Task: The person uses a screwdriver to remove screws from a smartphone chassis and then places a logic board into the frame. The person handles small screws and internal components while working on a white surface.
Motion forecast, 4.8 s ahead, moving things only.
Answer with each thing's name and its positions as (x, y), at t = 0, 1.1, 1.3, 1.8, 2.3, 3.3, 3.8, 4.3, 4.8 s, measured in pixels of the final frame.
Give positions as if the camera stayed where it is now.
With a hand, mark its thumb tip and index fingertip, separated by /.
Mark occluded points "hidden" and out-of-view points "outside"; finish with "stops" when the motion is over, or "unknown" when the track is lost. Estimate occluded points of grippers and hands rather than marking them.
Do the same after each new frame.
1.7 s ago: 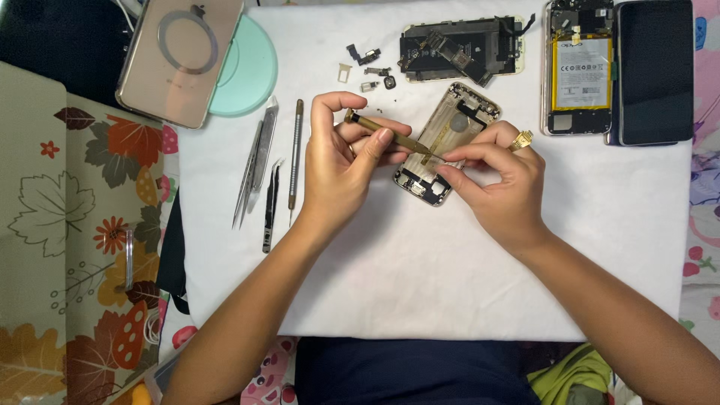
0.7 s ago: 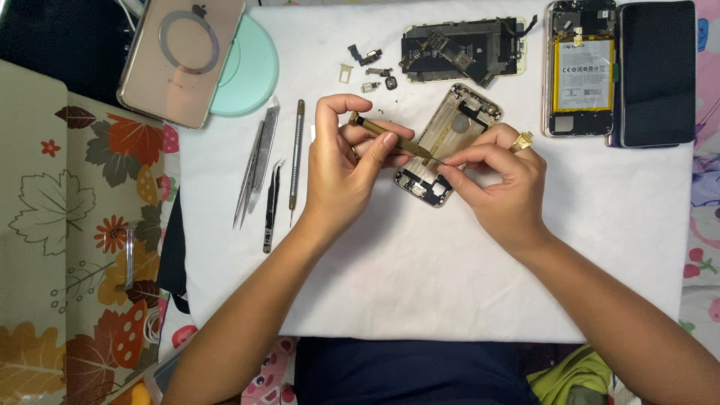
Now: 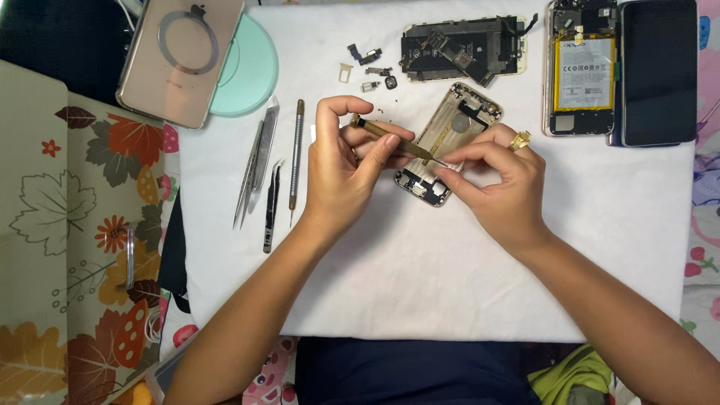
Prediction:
brass precision screwdriver: (395, 138) hidden hidden hidden hidden hidden hidden (315, 85) (293, 81)
left hand: (392, 135)/(367, 121) (424, 177)/(420, 152) (425, 181)/(427, 159) (439, 183)/(452, 176) (437, 179)/(450, 172) (433, 180)/(442, 170) (429, 177)/(440, 156) (328, 90)/(318, 92) (310, 82)/(294, 81)
right hand: (436, 165)/(448, 158) (437, 171)/(430, 171) (438, 172)/(431, 171) (444, 168)/(444, 175) (443, 168)/(448, 176) (442, 167)/(449, 177) (454, 155)/(446, 161) stops

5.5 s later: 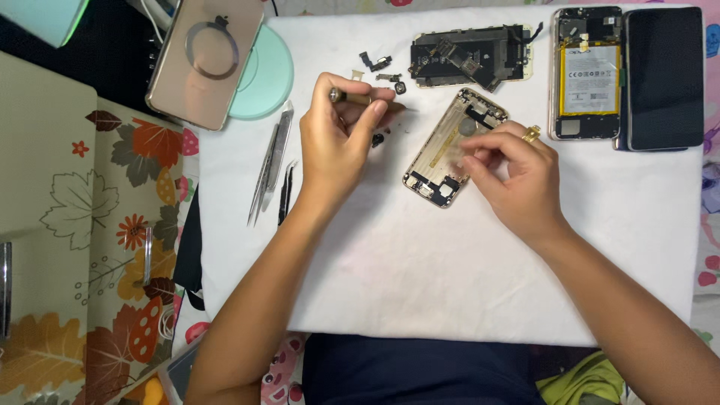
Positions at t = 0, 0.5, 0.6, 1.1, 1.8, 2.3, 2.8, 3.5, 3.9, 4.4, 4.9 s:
brass precision screwdriver: (366, 100) (409, 136) (409, 136) (411, 138) (413, 139) (412, 138) (413, 140) hidden hidden hidden hidden
left hand: (380, 104)/(364, 99) (415, 140)/(409, 121) (417, 142)/(410, 121) (418, 143)/(410, 126) (422, 144)/(414, 125) (421, 144)/(413, 125) (426, 148)/(411, 116) (438, 178)/(435, 156) (439, 178)/(439, 156) (441, 178)/(457, 174) (447, 184)/(459, 175)
right hand: (466, 155)/(464, 144) (449, 164)/(456, 154) (449, 164)/(456, 156) (452, 164)/(459, 163) (451, 163)/(460, 161) (452, 163)/(460, 161) (447, 171)/(455, 152) (511, 127)/(497, 127) (510, 127)/(496, 129) (502, 132)/(489, 130) (499, 130)/(487, 130)

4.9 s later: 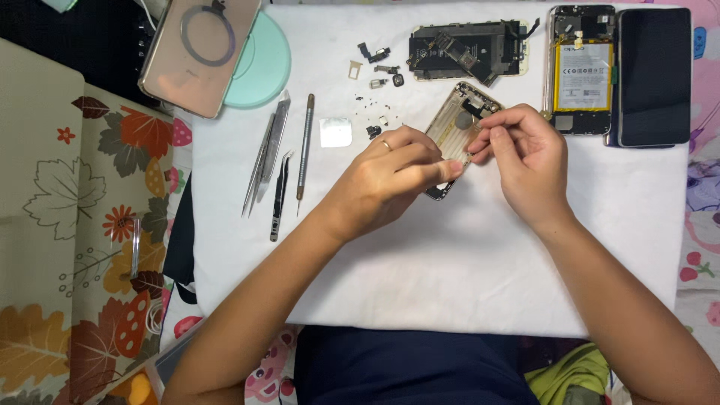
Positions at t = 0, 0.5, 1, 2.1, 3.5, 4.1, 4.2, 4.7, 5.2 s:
brass precision screwdriver: hidden hidden hidden (328, 86) (345, 90) (398, 127) (405, 130) stops
left hand: (444, 175)/(457, 166) (448, 183)/(457, 165) (435, 171)/(453, 153) (338, 86)/(328, 82) (358, 89)/(345, 85) (405, 129)/(396, 117) (414, 134)/(403, 125) (419, 136)/(411, 123) (422, 136)/(412, 122)
right hand: (495, 124)/(484, 124) (493, 127)/(483, 126) (493, 131)/(482, 130) (485, 133)/(478, 133) (489, 131)/(481, 132) (444, 160)/(455, 139) (443, 160)/(454, 142) (449, 157)/(455, 157) (449, 159)/(458, 160)

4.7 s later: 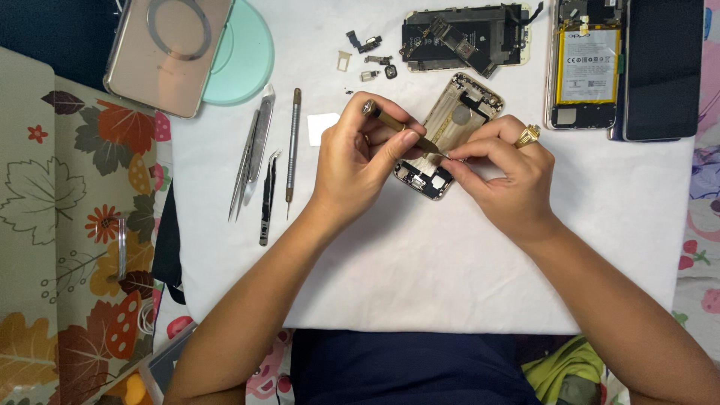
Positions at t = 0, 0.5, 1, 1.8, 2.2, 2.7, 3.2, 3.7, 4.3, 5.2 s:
brass precision screwdriver: (402, 129) (402, 130) (403, 129) (406, 132) (406, 133) (408, 134) (406, 135) hidden hidden (333, 93)
left hand: (414, 134)/(405, 119) (416, 134)/(406, 118) (417, 133)/(405, 119) (420, 137)/(409, 123) (420, 136)/(409, 123) (418, 138)/(413, 123) (419, 140)/(406, 113) (438, 173)/(436, 153) (430, 171)/(427, 155) (338, 90)/(297, 70)
right hand: (446, 154)/(452, 153) (446, 155)/(456, 157) (445, 155)/(455, 156) (446, 153)/(456, 157) (445, 153)/(457, 156) (446, 153)/(456, 155) (438, 158)/(452, 147) (503, 118)/(490, 114) (513, 112)/(510, 111) (425, 168)/(443, 109)

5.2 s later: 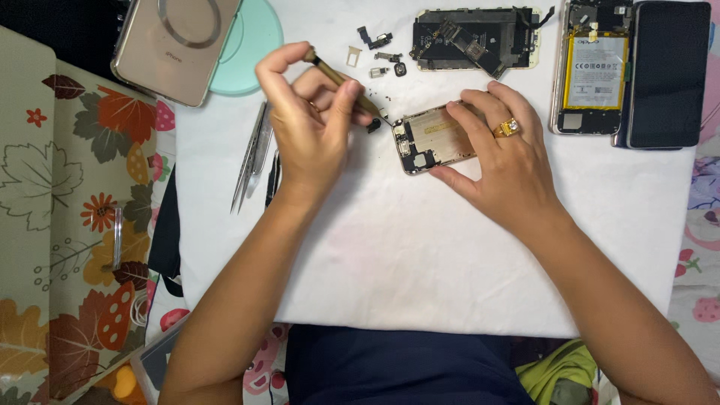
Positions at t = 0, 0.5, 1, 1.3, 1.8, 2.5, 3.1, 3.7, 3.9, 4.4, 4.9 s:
brass precision screwdriver: (345, 85) (373, 99) (380, 102) (388, 106) hidden hidden (346, 80) (303, 74) (296, 83) (284, 105) (284, 105)
gold smartphone chassis: (453, 136) (453, 135) (454, 136) (455, 135) (456, 137) (455, 135) (447, 133) (468, 178) (475, 157) (453, 138) (417, 152)
left hand: (351, 82)/(311, 60) (385, 103)/(349, 75) (394, 112)/(360, 78) (400, 121)/(371, 83) (434, 134)/(443, 126) (426, 131)/(432, 117) (356, 83)/(319, 38) (301, 103)/(302, 61) (294, 103)/(290, 65) (407, 132)/(396, 87) (384, 112)/(397, 92)
right hand: (431, 166)/(452, 108) (432, 166)/(452, 109) (433, 165)/(453, 110) (433, 167)/(453, 109) (433, 164)/(452, 110) (434, 164)/(454, 110) (437, 165)/(429, 110) (484, 139)/(466, 109) (502, 140)/(503, 82) (474, 160)/(498, 109) (479, 143)/(442, 132)

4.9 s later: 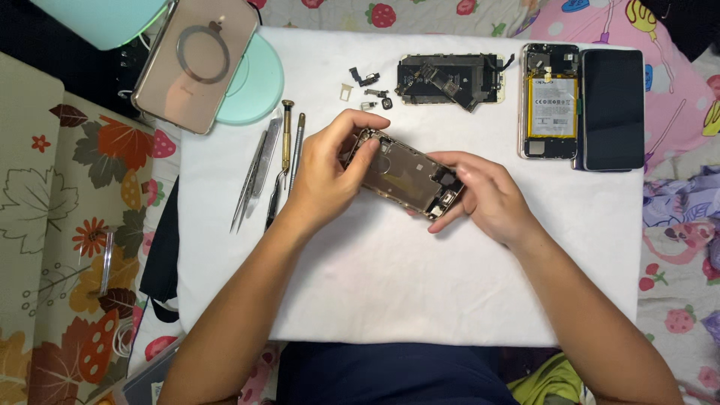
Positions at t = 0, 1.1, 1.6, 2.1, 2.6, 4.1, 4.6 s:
gold smartphone chassis: (405, 174) (412, 154) (409, 153) (432, 178) (429, 176) (431, 186) (431, 186)
left hand: (375, 141)/(386, 124) (445, 169)/(428, 169) (437, 184)/(425, 178) (359, 121)/(365, 111) (304, 109)/(322, 99) (359, 113)/(363, 106) (291, 100)/(307, 89)
right hand: (458, 168)/(426, 159) (447, 169)/(424, 163) (449, 165)/(431, 162) (474, 158)/(458, 154) (440, 209)/(446, 147) (452, 174)/(457, 141) (462, 101)/(472, 81)

